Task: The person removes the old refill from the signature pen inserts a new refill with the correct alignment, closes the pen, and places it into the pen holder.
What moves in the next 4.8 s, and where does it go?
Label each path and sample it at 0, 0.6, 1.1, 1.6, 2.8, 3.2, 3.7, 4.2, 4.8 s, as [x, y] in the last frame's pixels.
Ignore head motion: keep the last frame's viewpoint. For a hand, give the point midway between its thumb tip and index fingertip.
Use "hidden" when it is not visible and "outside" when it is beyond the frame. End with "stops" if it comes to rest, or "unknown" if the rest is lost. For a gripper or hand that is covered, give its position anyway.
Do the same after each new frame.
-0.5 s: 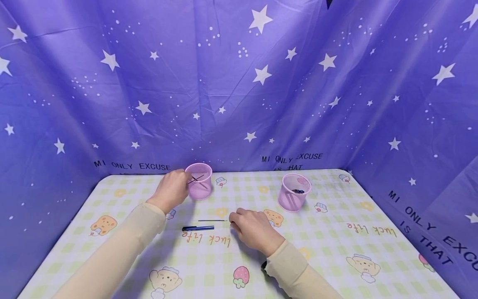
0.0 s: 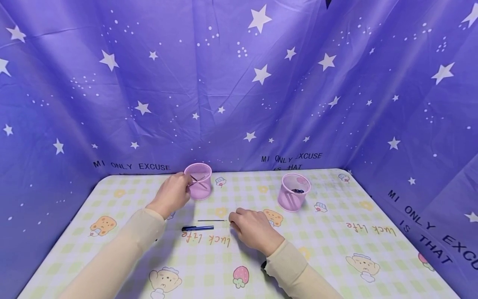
thin pen refill: [198, 180] [198, 184] [200, 192] [202, 196] [202, 202] [205, 209] [206, 212] stops
left hand: [193, 189] [198, 192] [200, 200] [203, 204] [208, 200] stops

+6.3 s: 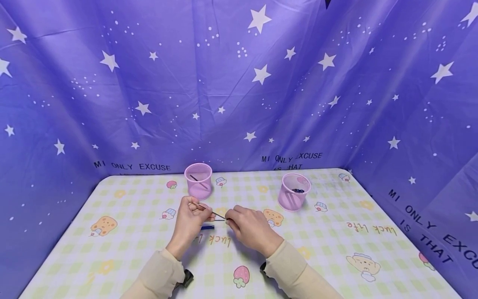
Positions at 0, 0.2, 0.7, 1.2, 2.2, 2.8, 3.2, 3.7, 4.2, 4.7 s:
thin pen refill: [211, 212] [212, 212] [213, 214] [215, 216] [216, 218] [217, 218] [217, 218] [216, 220] [219, 220] [220, 221]
left hand: [209, 208] [211, 208] [214, 209] [219, 213] [223, 218] [224, 219] [224, 217] [220, 220] [221, 223] [223, 225]

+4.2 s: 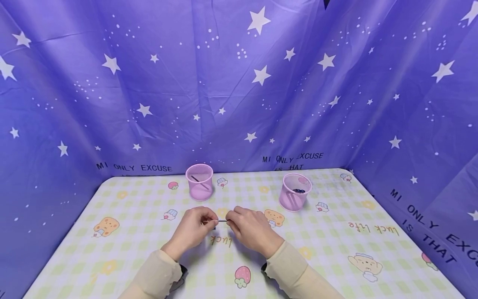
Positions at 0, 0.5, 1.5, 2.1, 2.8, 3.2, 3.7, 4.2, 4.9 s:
blue pen barrel: [214, 228] [214, 228] [214, 228] [214, 228] [214, 228] [214, 228] [214, 228] [206, 228] [204, 230]
left hand: [222, 224] [224, 225] [225, 226] [225, 226] [223, 224] [216, 223] [209, 225] [207, 228] [204, 234]

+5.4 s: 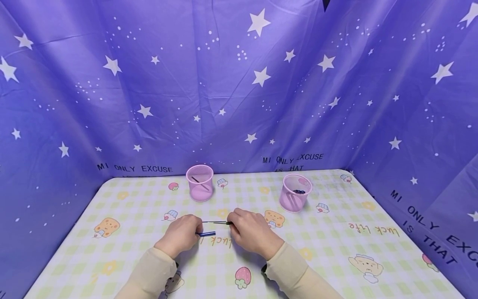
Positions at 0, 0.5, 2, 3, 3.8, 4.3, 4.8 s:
blue pen barrel: [205, 234] [205, 234] [200, 226] [201, 227] [206, 228] [210, 228] [212, 229]

